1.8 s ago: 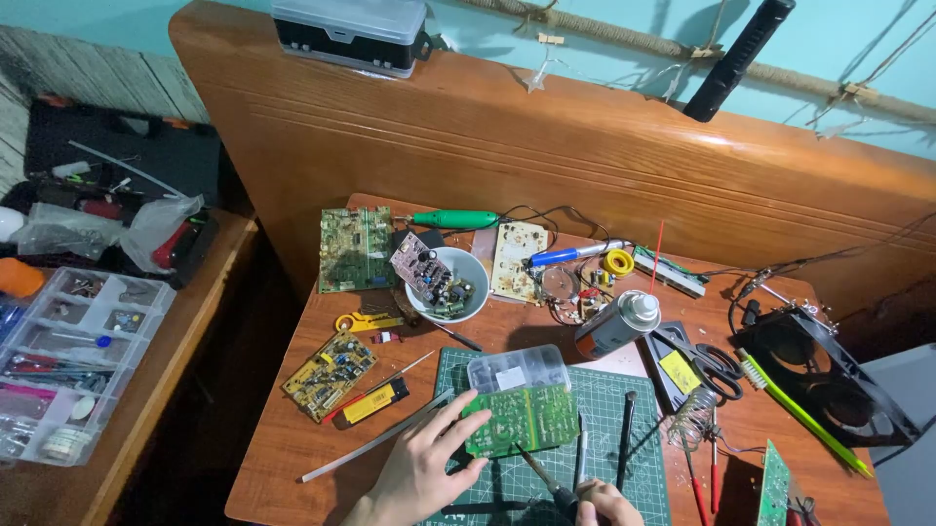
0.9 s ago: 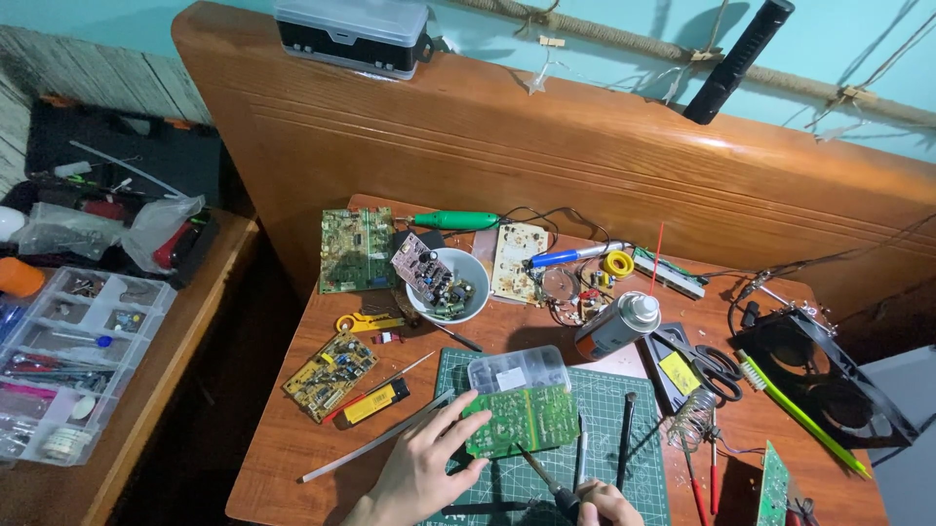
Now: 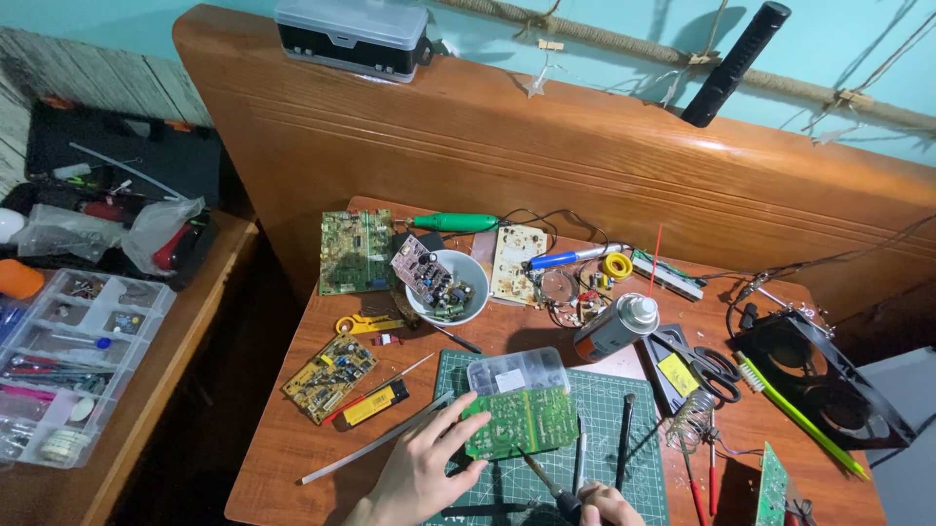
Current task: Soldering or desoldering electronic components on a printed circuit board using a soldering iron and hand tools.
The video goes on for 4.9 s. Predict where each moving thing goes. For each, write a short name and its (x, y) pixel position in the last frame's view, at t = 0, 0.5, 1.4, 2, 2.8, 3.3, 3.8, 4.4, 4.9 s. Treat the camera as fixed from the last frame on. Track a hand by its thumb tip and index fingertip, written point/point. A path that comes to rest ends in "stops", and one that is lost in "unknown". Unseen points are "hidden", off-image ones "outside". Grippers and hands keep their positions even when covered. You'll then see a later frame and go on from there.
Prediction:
soldering iron with blue and black handle: (566, 501) (565, 500) (569, 503) (570, 498) (576, 486) (564, 477) stops
left hand: (482, 464)/(489, 416) (482, 464)/(489, 416) (480, 460)/(486, 406) (487, 471)/(488, 396) (477, 467)/(487, 417) (477, 468)/(487, 413) stops
right hand: (590, 500)/(583, 509) (590, 499)/(584, 516) (593, 500)/(588, 509) (602, 496)/(590, 503) (595, 489)/(586, 508) (579, 483)/(574, 489) (582, 474)/(574, 483) (588, 471)/(583, 483) (589, 471)/(582, 482)

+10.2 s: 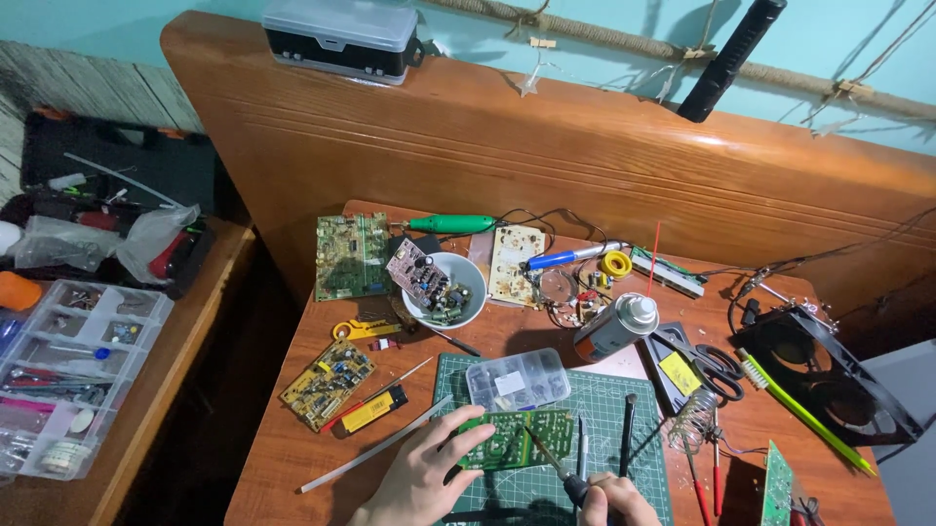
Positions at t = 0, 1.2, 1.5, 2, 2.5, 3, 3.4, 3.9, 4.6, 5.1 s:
right hand: (597, 485)/(591, 491) (587, 480)/(584, 487) (591, 482)/(586, 483) (591, 481)/(588, 486) (587, 485)/(585, 484) (584, 481)/(583, 490) (577, 476)/(577, 488) (582, 476)/(580, 485) stops

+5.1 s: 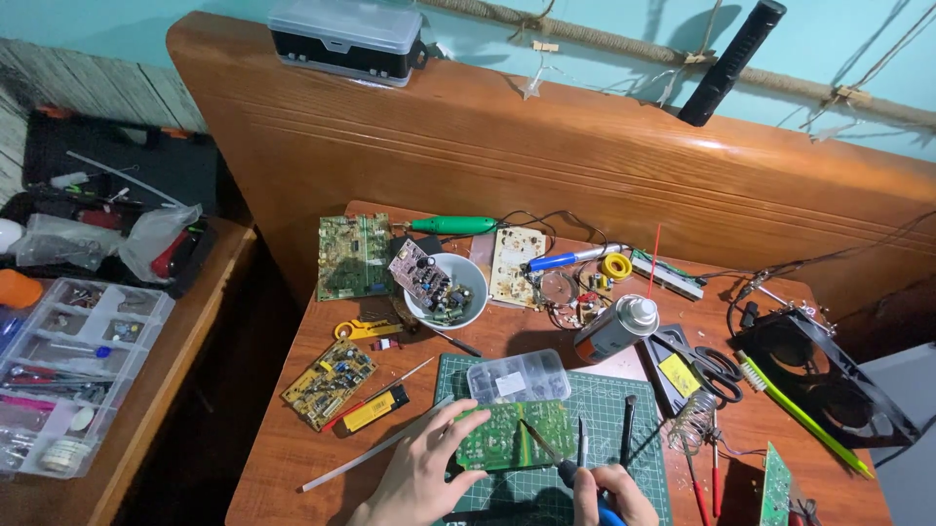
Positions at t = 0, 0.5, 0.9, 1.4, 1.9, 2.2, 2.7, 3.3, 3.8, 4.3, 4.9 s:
right hand: (581, 468)/(579, 490) (583, 469)/(580, 487) (593, 478)/(585, 488) (588, 476)/(579, 488) (595, 480)/(588, 485) stops

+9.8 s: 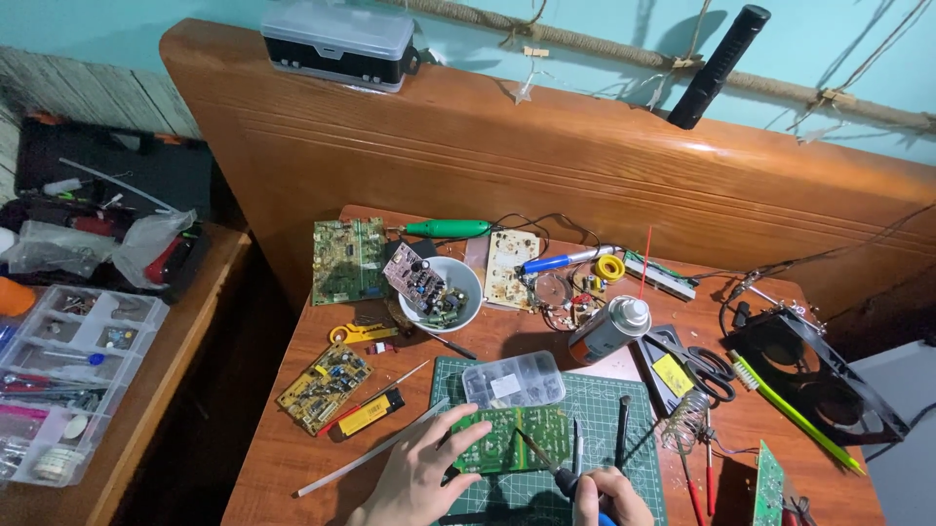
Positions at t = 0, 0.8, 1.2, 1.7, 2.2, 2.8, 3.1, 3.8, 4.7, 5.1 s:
soldering iron with blue and black handle: (566, 481) (571, 484) (563, 477) (568, 484) (560, 493) (565, 493) (567, 496) (567, 497) (562, 495) (583, 498)
right hand: (585, 476)/(577, 488) (589, 483)/(583, 496) (581, 473)/(575, 489) (589, 483)/(581, 496) (579, 491)/(576, 499) (588, 490)/(583, 502) (585, 490)/(580, 504) (585, 494)/(582, 509) (582, 489)/(579, 505) (612, 494)/(600, 501)

